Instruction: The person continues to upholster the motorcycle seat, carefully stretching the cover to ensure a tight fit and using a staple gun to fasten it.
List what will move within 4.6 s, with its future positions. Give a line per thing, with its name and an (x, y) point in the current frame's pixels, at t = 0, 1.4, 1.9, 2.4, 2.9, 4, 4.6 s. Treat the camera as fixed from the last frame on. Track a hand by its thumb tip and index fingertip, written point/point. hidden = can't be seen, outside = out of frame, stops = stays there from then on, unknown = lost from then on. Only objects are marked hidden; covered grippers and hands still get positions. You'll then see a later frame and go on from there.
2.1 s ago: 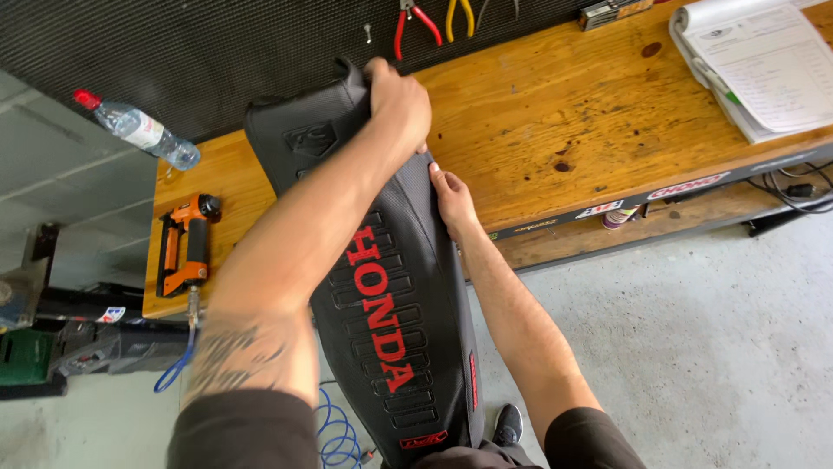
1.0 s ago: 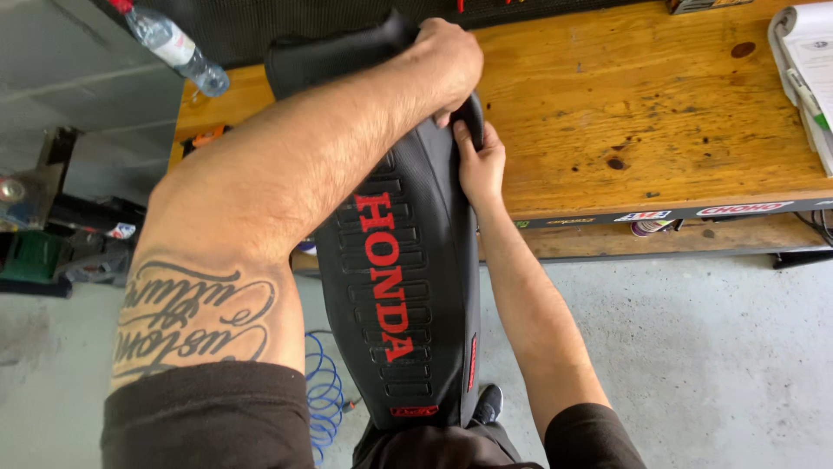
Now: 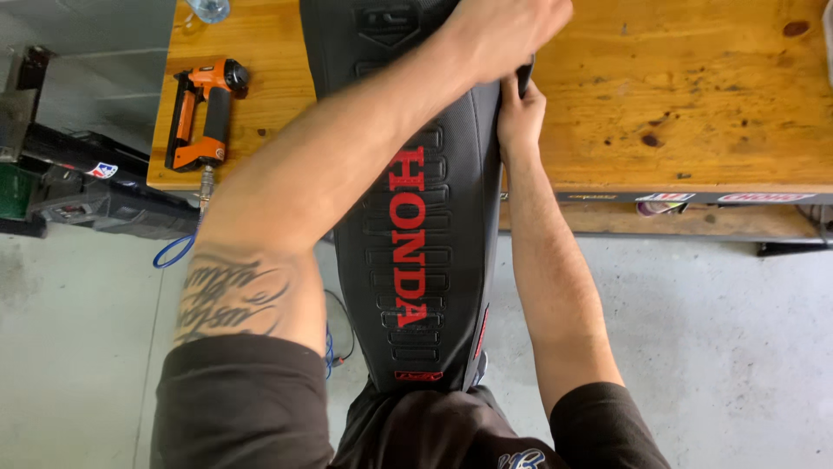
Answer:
black Honda motorcycle seat with cover: (407, 185) (417, 146) (429, 196) (451, 222) (452, 211) stops
left hand: (514, 21)/(532, 16) (387, 101)/(307, 79) (390, 159)/(328, 132) (367, 126)/(362, 106) (360, 93)/(380, 100) (481, 240)/(418, 198) (520, 260)/(523, 220)
right hand: (507, 66)/(511, 98) (511, 10)/(519, 53) (539, 60)/(538, 81) (543, 108)/(542, 121) (541, 97)/(546, 100) (546, 88)/(546, 126) (543, 94)/(533, 121)

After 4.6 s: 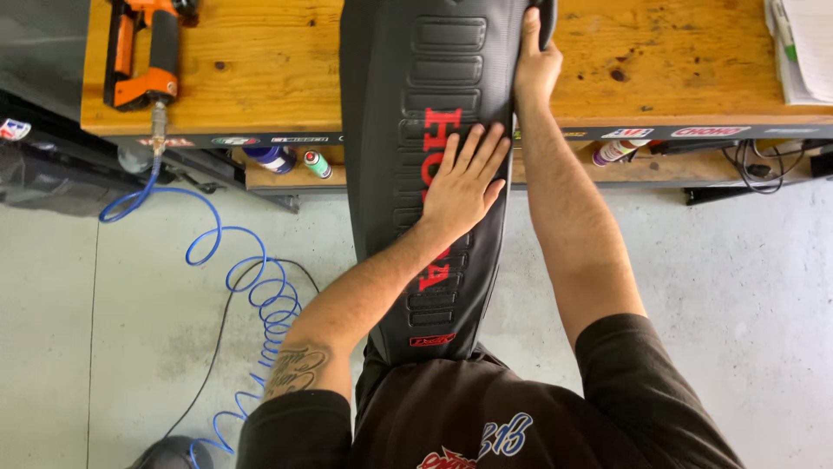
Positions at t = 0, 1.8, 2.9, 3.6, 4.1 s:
black Honda motorcycle seat with cover: (436, 143) (407, 138) (408, 146) (432, 150) (431, 160)
left hand: (505, 186)/(508, 144) outside outside/(507, 5) (346, 239)/(338, 227) (355, 128)/(329, 116)
right hand: (531, 7)/(516, 43) outside/(484, 16) (499, 18)/(490, 36) (538, 4)/(470, 19) (509, 7)/(499, 27)

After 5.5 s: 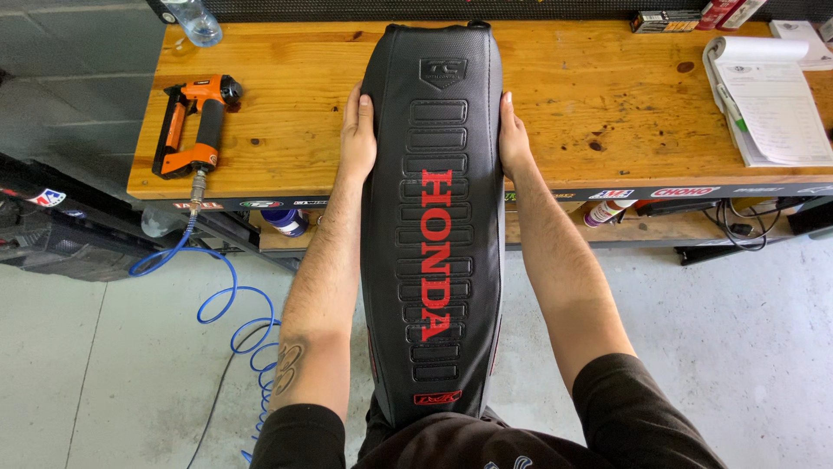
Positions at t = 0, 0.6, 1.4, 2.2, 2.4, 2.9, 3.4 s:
left hand: (365, 91)/(364, 73) (363, 82)/(372, 78) (363, 82)/(371, 76) (363, 90)/(367, 80) (364, 89)/(369, 80) (366, 91)/(363, 79) (365, 197)/(357, 176)

